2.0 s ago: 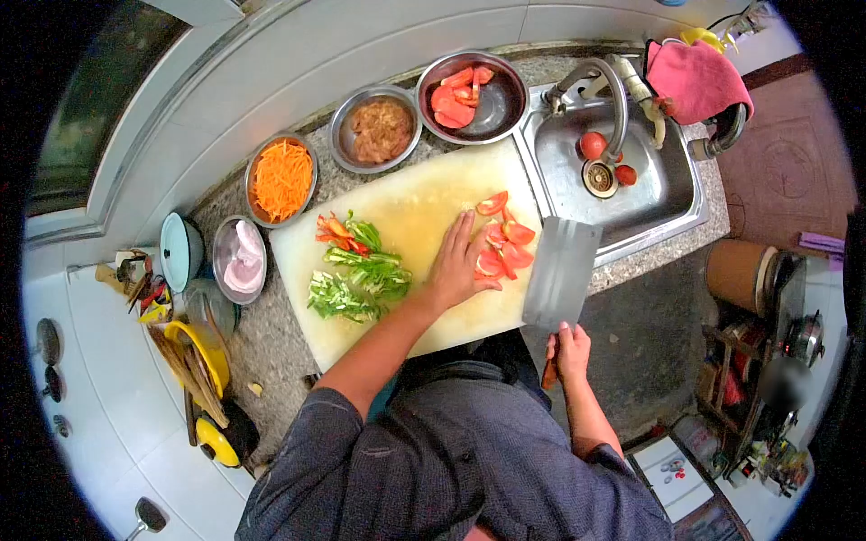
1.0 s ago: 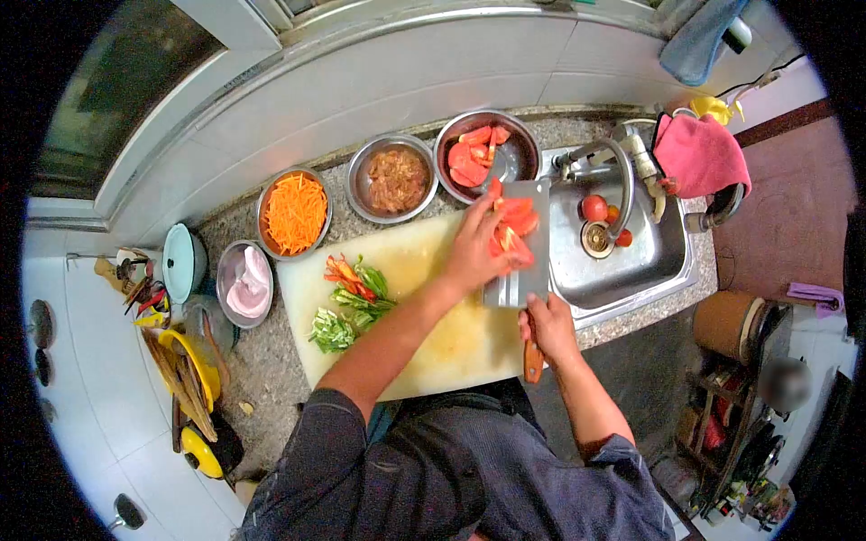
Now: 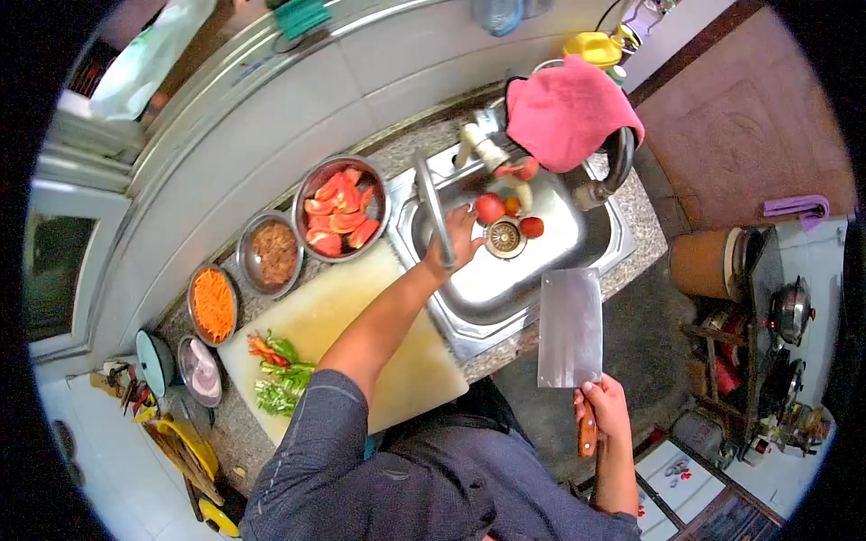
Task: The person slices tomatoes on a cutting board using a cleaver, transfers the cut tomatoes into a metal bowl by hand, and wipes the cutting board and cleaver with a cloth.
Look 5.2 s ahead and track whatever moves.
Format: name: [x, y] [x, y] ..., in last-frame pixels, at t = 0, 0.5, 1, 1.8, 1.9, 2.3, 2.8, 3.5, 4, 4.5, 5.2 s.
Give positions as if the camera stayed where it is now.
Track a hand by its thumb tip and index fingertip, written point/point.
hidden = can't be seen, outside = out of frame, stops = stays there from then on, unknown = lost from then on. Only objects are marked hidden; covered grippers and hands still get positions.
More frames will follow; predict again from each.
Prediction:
cleaver with wooden handle: [571, 331] [589, 320] [489, 344] [393, 379] [392, 379] [354, 352] [358, 359] [373, 375] [353, 363] [349, 360] [346, 374]
large red tomato: [489, 208] [487, 218] [393, 331] [371, 352] [370, 354] [375, 355] hidden hidden hidden hidden hidden
left hand: [481, 236]/[474, 210] [495, 223]/[484, 211] [383, 329]/[381, 314] [367, 355]/[355, 351] [368, 357]/[355, 353] [373, 368]/[356, 360] [355, 375]/[346, 363] [353, 364]/[347, 361] [351, 367]/[345, 366] [353, 374]/[345, 369] [357, 378]/[348, 373]
right hand: [584, 380]/[580, 382] [605, 366]/[603, 368] [540, 391]/[543, 385] [450, 420]/[457, 411] [449, 421]/[456, 412] [405, 386]/[409, 379] [404, 391]/[406, 378] [424, 405]/[417, 389] [402, 396]/[398, 382] [394, 391]/[392, 378] [394, 403]/[393, 392]

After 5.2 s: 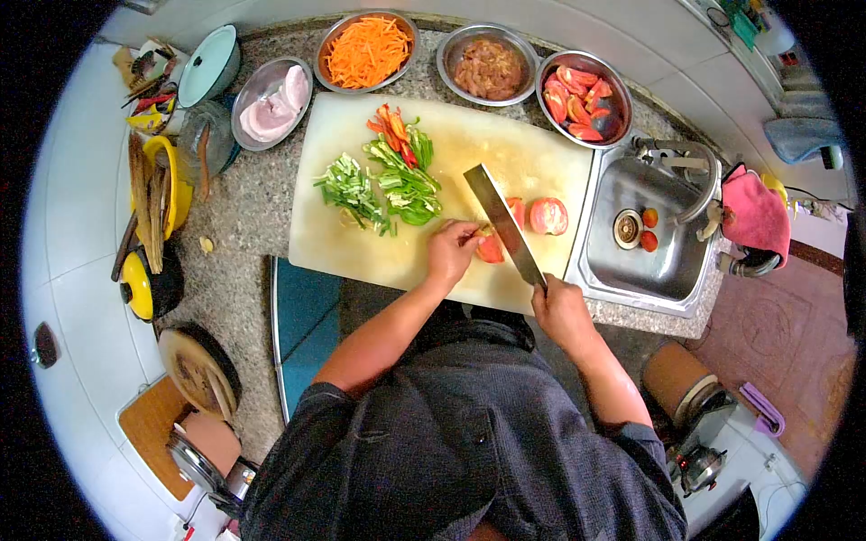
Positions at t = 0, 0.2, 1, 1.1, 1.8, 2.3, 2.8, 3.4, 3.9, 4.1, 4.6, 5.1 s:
cleaver with wooden handle: [505, 226] [508, 244] [508, 246] [506, 253] [487, 215] [532, 235] [505, 247] [494, 261] [465, 229] [470, 223] [452, 228] [578, 270]
large tomato half with stem: [489, 246] [489, 246] [492, 254] [491, 255] [492, 266] [493, 267] [495, 269] [495, 268] hidden hidden hidden hidden
left hand: [481, 235]/[474, 224] [478, 235]/[472, 227] [480, 244]/[474, 237] [480, 245]/[474, 239] [483, 254]/[477, 250] [482, 270]/[483, 248] [485, 281]/[494, 271] [480, 275]/[486, 269] [477, 259]/[479, 251] [475, 278]/[481, 261] [498, 299]/[516, 250] [528, 156]/[519, 141]
right hand: [539, 286]/[539, 276] [540, 302]/[544, 299] [541, 305]/[544, 300] [538, 310]/[540, 304] [518, 265]/[524, 265] [558, 296]/[560, 291] [532, 307]/[534, 301] [523, 320]/[524, 311] [513, 287]/[517, 266] [518, 283]/[521, 257] [522, 299]/[529, 273] [584, 338]/[589, 323]

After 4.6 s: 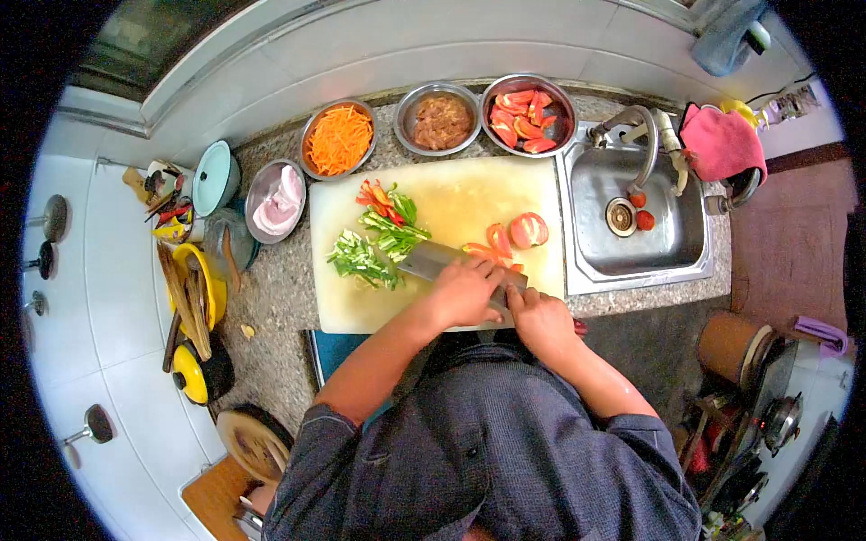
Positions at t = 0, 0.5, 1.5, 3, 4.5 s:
cleaver with wooden handle: [440, 265] [559, 266] [561, 290] [582, 184] [537, 250]
bunch of tomato slices: [495, 250] [495, 250] [504, 261] [531, 108] hidden
large tomato half: [528, 231] [528, 231] [528, 231] hidden [489, 239]
left hand: [496, 314]/[500, 267] [477, 185]/[467, 176] [494, 271]/[492, 235] [525, 146]/[521, 134] [485, 231]/[480, 226]
right hand: [518, 307]/[517, 283] [584, 325]/[585, 310] [558, 334]/[556, 341] [595, 231]/[594, 238] [567, 296]/[573, 293]

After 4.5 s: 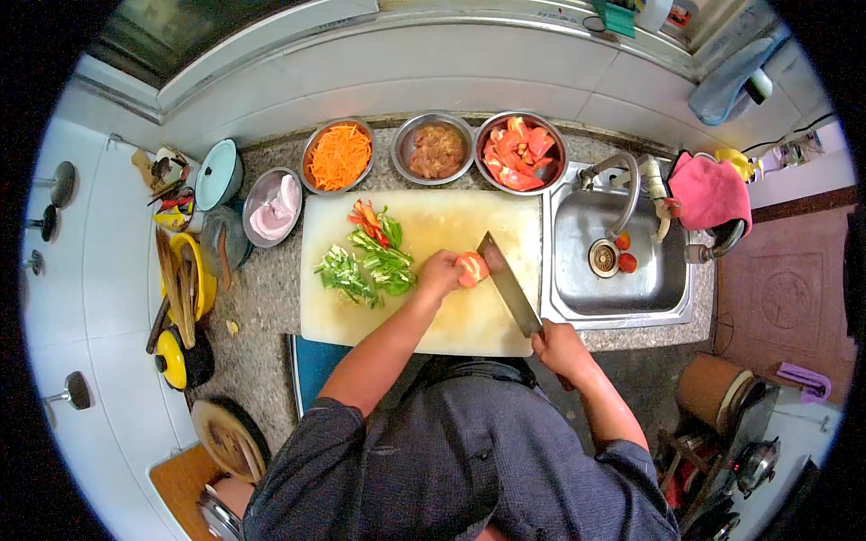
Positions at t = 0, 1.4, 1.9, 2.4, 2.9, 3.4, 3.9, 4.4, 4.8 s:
cleaver with wooden handle: [510, 285] [485, 255] [475, 262] [478, 275] [469, 257] [467, 275] [453, 251] [471, 256] [463, 279]
large tomato half: [470, 269] [469, 275] [465, 278] [462, 279] [459, 283] [456, 283] [457, 288] hidden hidden
left hand: [465, 261]/[462, 256] [469, 269]/[466, 265] [464, 273]/[461, 267] [462, 277]/[456, 270] [458, 282]/[453, 274] [456, 282]/[448, 276] [456, 288]/[450, 284] [453, 297]/[449, 287] [439, 309]/[434, 297]
right hand: [535, 331]/[541, 329] [513, 302]/[518, 301] [504, 306]/[509, 305] [511, 320]/[518, 321] [499, 301]/[505, 303] [498, 319]/[505, 319] [482, 294]/[488, 293] [502, 307]/[506, 300] [513, 321]/[513, 300]

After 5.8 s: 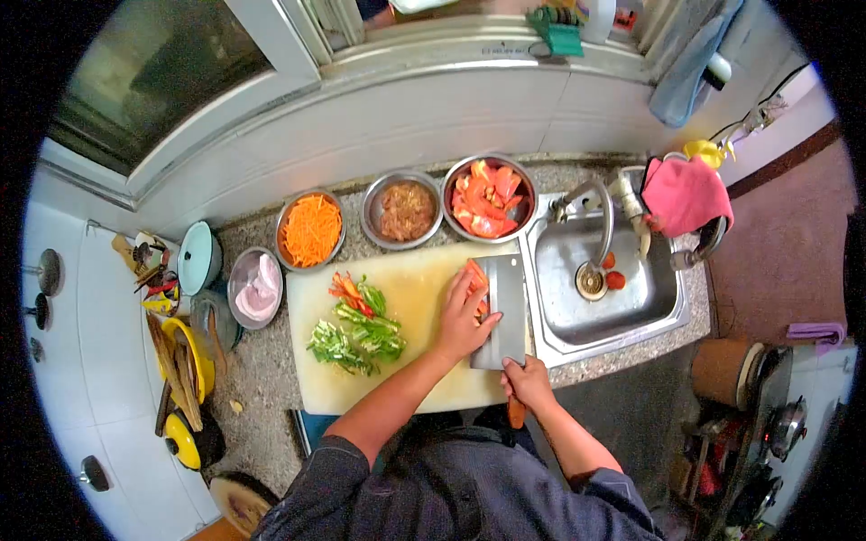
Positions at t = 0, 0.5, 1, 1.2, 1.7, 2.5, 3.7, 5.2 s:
cleaver with wooden handle: [502, 315] [546, 285] [605, 349] [623, 372] [662, 355] [701, 366] [611, 362] [501, 353]
bunch of thin tomato slices: [476, 287] [476, 188] hidden hidden hidden hidden hidden hidden
small red tomato: [614, 280] [614, 280] [614, 280] [614, 280] [614, 280] [620, 280] [477, 307] [477, 350]
small orange-red tomato: [609, 260] [609, 260] [609, 260] [609, 260] [609, 260] [608, 259] [430, 270] [430, 270]
left hand: [499, 313]/[489, 283] [497, 213]/[487, 194] [486, 302]/[484, 294] [493, 320]/[491, 313] [545, 328]/[543, 319] [622, 288]/[620, 270] [487, 311]/[464, 294] [474, 346]/[464, 364]
right hand: [505, 357]/[506, 370] [561, 323]/[560, 333] [608, 386]/[602, 391] [616, 407]/[612, 410] [657, 388]/[652, 396] [697, 401]/[693, 405] [617, 400]/[612, 407] [545, 386]/[552, 379]

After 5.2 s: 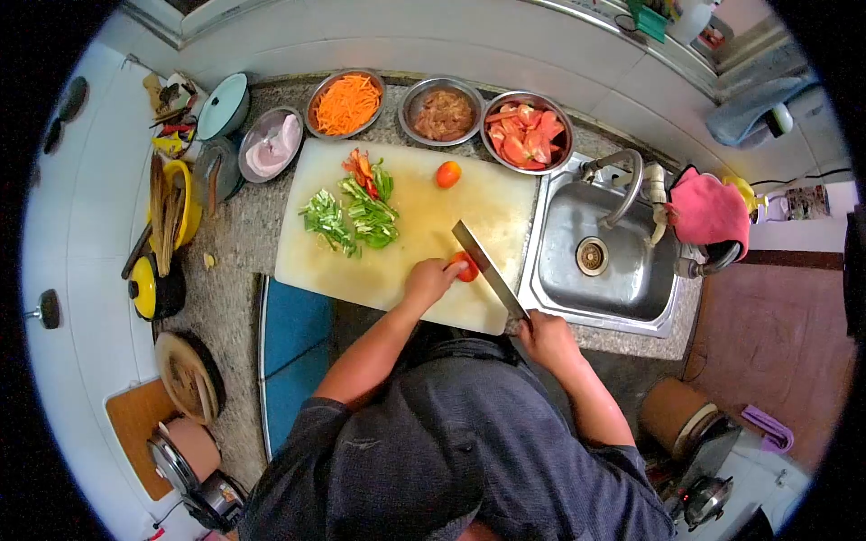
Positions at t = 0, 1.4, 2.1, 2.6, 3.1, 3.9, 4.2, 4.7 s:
cleaver with wooden handle: [490, 270] [458, 265] [455, 267] [442, 248] [434, 244] [431, 252] [436, 233] [448, 252]
small red tomato: [464, 266] [454, 275] [450, 280] [449, 283] stops
left hand: [464, 260]/[447, 276] [449, 271]/[441, 279] [444, 278]/[438, 286] stops
right hand: [520, 319]/[529, 317] [493, 310]/[500, 310] [487, 310]/[495, 310] [473, 295]/[483, 295] [461, 287]/[471, 288] [459, 297]/[468, 296] [463, 278]/[473, 277] [476, 298]/[486, 300]

